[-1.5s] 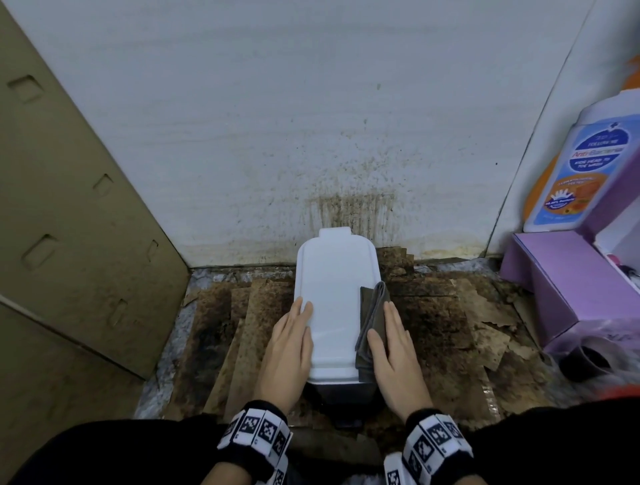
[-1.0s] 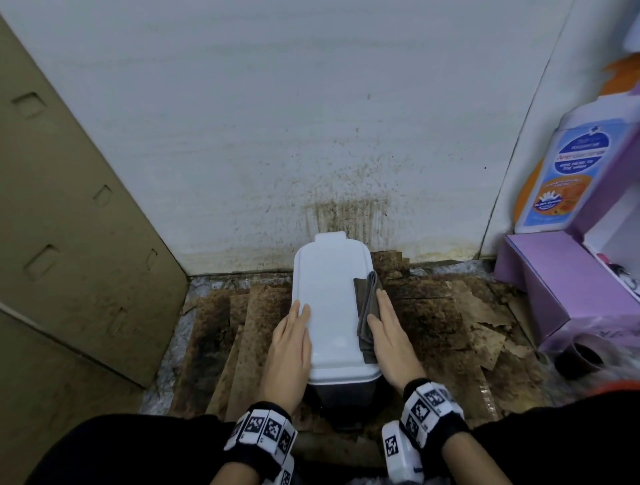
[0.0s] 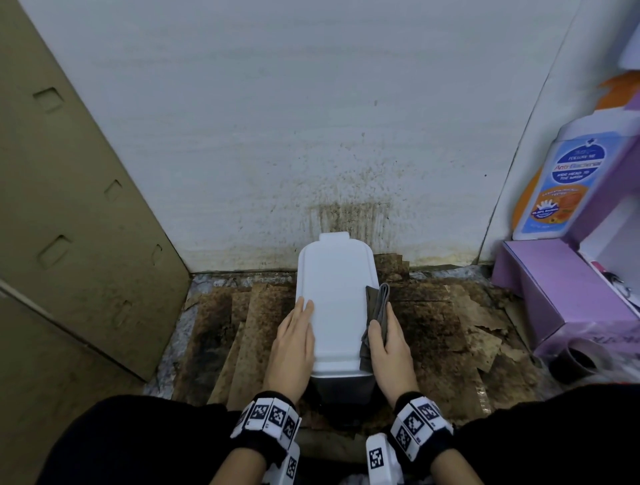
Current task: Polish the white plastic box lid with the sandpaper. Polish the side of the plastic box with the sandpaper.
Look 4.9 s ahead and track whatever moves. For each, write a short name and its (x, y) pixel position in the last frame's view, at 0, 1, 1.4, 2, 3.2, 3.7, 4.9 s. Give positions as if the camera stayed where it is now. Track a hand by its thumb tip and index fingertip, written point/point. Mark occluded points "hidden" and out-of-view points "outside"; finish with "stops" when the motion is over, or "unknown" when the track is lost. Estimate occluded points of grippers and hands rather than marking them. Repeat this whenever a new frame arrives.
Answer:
white lidded plastic box: (338, 312) (335, 310) (312, 310) (296, 316) (296, 311) (297, 308) (300, 308)
folded dark gray sandpaper: (375, 314) (377, 312) (346, 311) (331, 321) (310, 314) (346, 337) (339, 336)
left hand: (309, 327)/(312, 299) (300, 312)/(304, 299) (321, 301)/(312, 281) (277, 302)/(270, 281) (278, 302)/(273, 279) (282, 303)/(277, 281) (290, 304)/(282, 280)
right hand: (374, 319)/(387, 298) (377, 317)/(377, 298) (345, 320)/(339, 305) (329, 330)/(331, 316) (313, 326)/(312, 303) (346, 348)/(348, 330) (342, 344)/(342, 325)

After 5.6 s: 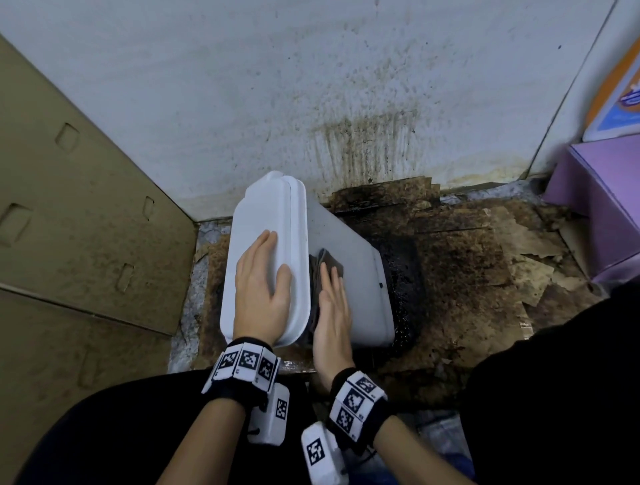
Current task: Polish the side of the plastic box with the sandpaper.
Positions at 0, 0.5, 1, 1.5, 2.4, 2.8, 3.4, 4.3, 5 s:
folded dark gray sandpaper: (323, 272) (369, 293) (346, 279) (332, 270) (310, 217) (334, 228) (364, 251) (344, 243) (331, 245)
left hand: (283, 264)/(273, 234) (275, 268)/(267, 238) (279, 265)/(271, 235) (279, 266)/(271, 236) (277, 265)/(269, 235) (277, 266)/(270, 236) (278, 265)/(271, 237) (269, 268)/(262, 239) (274, 268)/(267, 237)
right hand: (326, 292)/(322, 262) (371, 306)/(371, 285) (346, 286)/(350, 269) (342, 293)/(338, 265) (304, 243)/(307, 216) (333, 243)/(337, 220) (362, 260)/(364, 245) (344, 257)/(347, 235) (329, 263)/(333, 237)

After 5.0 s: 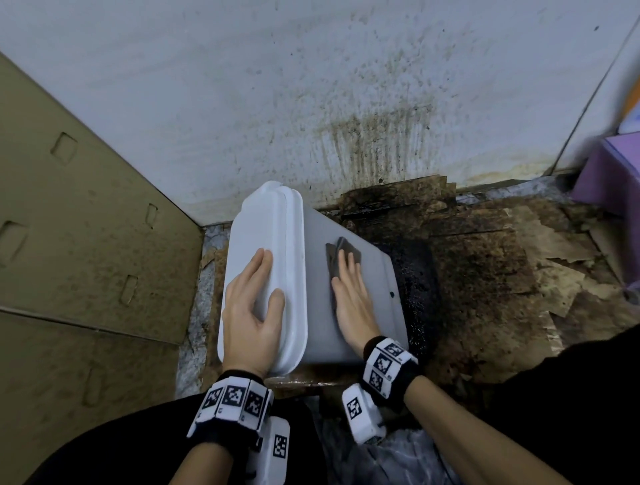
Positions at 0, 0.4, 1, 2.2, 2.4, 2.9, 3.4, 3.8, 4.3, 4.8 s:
folded dark gray sandpaper: (340, 258) (331, 268) (380, 303) (361, 296) (341, 292) (369, 299) (356, 297) (354, 291) (363, 263) (335, 233)
left hand: (277, 290)/(269, 255) (277, 290)/(268, 255) (278, 291)/(270, 254) (284, 291)/(276, 253) (280, 290)/(273, 254) (288, 293)/(280, 255) (285, 291)/(277, 254) (299, 290)/(291, 250) (320, 287)/(308, 246) (323, 288)/(312, 247)
right hand: (338, 278)/(341, 249) (337, 297)/(334, 264) (380, 323)/(379, 301) (359, 315)/(365, 288) (338, 315)/(343, 284) (367, 318)/(374, 292) (350, 315)/(358, 288) (352, 311)/(356, 287) (369, 275)/(365, 253) (341, 247)/(340, 215)

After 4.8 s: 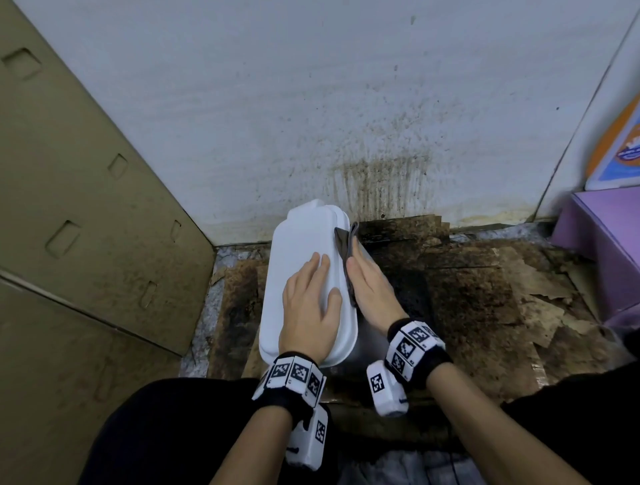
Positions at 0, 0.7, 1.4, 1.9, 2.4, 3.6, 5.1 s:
white lidded plastic box: (317, 290) (316, 291) (322, 294) (324, 291) (321, 292) (323, 291) (373, 293)
folded dark gray sandpaper: (346, 247) (329, 244) (354, 307) (381, 318) (344, 296) (381, 317) (426, 276)
left hand: (335, 290)/(327, 257) (307, 290)/(306, 260) (301, 292)/(301, 261) (308, 291)/(308, 258) (301, 291)/(301, 259) (319, 288)/(316, 256) (345, 292)/(331, 308)
right hand: (351, 259)/(351, 234) (331, 259)/(334, 236) (356, 331)/(357, 305) (379, 330)/(382, 315) (341, 319)/(344, 290) (385, 329)/(384, 318) (425, 292)/(433, 267)

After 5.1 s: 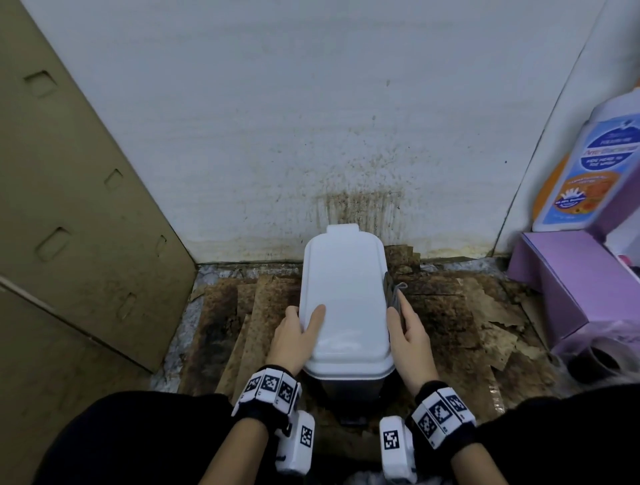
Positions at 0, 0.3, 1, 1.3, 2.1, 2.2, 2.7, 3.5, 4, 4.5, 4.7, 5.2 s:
white lidded plastic box: (345, 308) (351, 313) (352, 310) (353, 310) (359, 313) (358, 313) (351, 310) (363, 305) (364, 308) (362, 313) (353, 309) (307, 310)
folded dark gray sandpaper: (392, 294) (400, 313) (410, 265) (407, 247) (432, 290) (432, 292) (437, 283) (451, 281) (453, 273) (451, 278) (443, 274) (368, 267)
left hand: (321, 305)/(308, 321) (320, 303)/(314, 309) (314, 317)/(301, 318) (316, 324)/(302, 333) (298, 296)/(287, 285) (297, 295)/(283, 283) (293, 306)/(275, 301) (304, 287)/(287, 266) (302, 288)/(282, 271) (300, 289)/(282, 270) (289, 291)/(264, 277) (325, 258)/(320, 239)
right hand: (390, 308)/(398, 287) (390, 329)/(406, 308) (403, 271)/(419, 261) (405, 245)/(410, 239) (438, 289)/(446, 279) (436, 294)/(446, 284) (450, 280)/(454, 271) (459, 289)/(457, 276) (462, 280)/(462, 273) (460, 288)/(448, 282) (451, 282)/(445, 273) (378, 265)/(367, 252)

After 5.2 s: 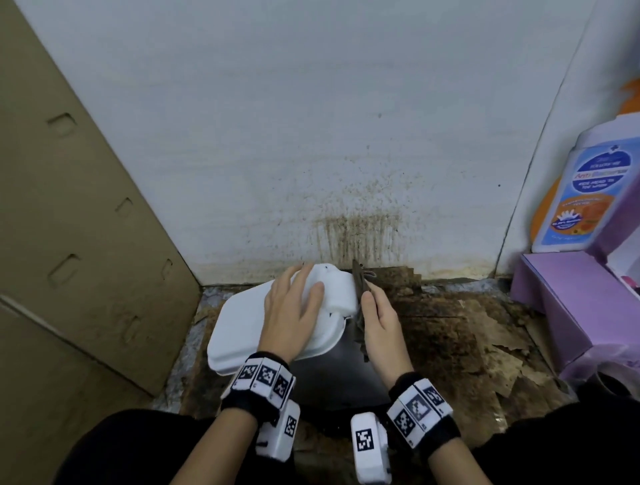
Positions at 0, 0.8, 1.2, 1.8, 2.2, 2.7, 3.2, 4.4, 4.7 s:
white lidded plastic box: (300, 335) (289, 337) (285, 335) (285, 332) (286, 330) stops
folded dark gray sandpaper: (359, 292) (334, 299) (308, 298) (305, 298) (307, 296) (334, 311) (315, 305) (351, 324) (370, 341)
left hand: (317, 283)/(313, 264) (276, 283)/(281, 264) (269, 281)/(276, 262) (267, 283)/(273, 263) stops
right hand: (368, 290)/(358, 277) (341, 307)/(338, 292) (304, 316)/(301, 297) (291, 324)/(303, 294) (297, 319)/(306, 291) (327, 323)/(336, 303) (321, 318)/(322, 294) (352, 339)/(352, 317) (371, 349)/(376, 333)

